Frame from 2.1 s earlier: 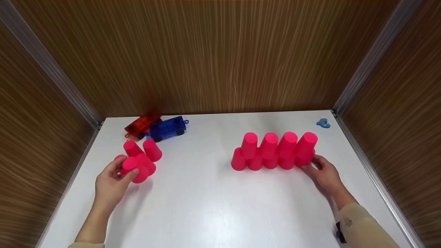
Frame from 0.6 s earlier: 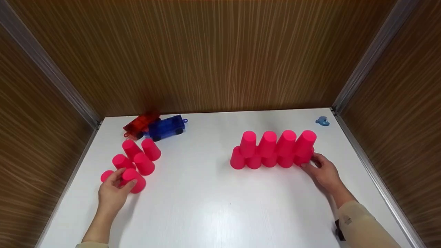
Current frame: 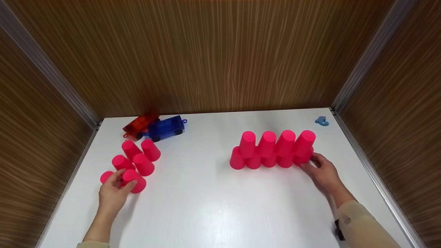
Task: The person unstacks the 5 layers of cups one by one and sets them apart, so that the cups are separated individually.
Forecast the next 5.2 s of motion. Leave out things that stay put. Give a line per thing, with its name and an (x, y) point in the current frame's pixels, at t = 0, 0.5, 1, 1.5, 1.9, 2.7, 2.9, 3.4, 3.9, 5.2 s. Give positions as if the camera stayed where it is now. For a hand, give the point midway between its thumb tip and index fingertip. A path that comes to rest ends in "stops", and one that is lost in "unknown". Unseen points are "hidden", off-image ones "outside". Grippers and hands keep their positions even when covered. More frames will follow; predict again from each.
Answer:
pink plastic cup: (247, 144) (247, 144) (247, 144) (247, 144) (247, 144) (237, 140) (218, 135) (181, 136) (170, 144) (169, 149)
left hand: (134, 173) (131, 167) (165, 140) (240, 125) (255, 130) (243, 130) (224, 126) (187, 126) (174, 136) (172, 140)

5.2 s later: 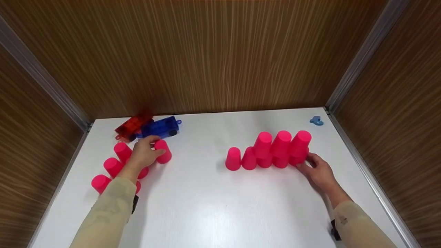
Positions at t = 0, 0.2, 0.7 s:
left hand: (166, 142) (166, 142) (186, 127)

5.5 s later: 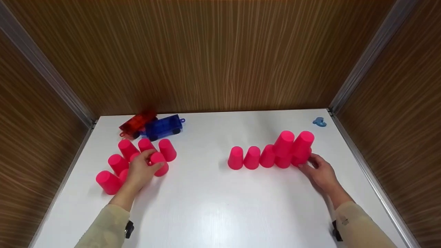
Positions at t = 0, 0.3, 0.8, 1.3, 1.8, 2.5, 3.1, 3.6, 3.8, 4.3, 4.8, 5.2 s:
pink plastic cup: (284, 144) (284, 144) (284, 144) (284, 144) (284, 144) (284, 144) (283, 144) (254, 139) (238, 139) (196, 149) (162, 165) (150, 178)
left hand: (163, 155) (163, 154) (163, 153) (159, 147) (209, 124) (291, 129) (292, 137) (261, 132) (244, 130) (200, 141) (164, 156) (151, 169)

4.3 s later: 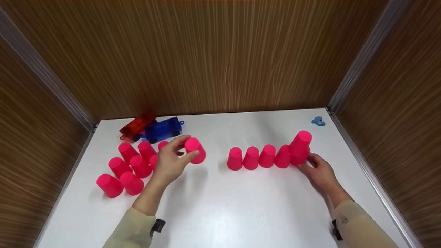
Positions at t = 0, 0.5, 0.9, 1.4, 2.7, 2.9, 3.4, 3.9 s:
pink plastic cup: (195, 150) (161, 167) (150, 180) (151, 184) (150, 182) stops
left hand: (198, 142) (163, 158) (151, 171) (152, 176) (153, 174) (153, 173) (150, 168) (194, 139)

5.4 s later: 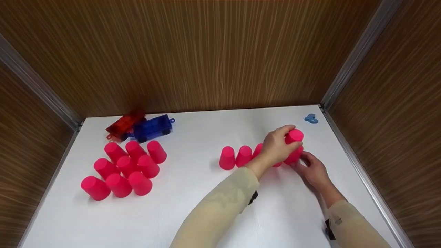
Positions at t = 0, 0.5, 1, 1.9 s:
pink plastic cup: (294, 141) (250, 130) (202, 134) (175, 147)
left hand: (301, 132) (256, 121) (206, 125) (178, 138)

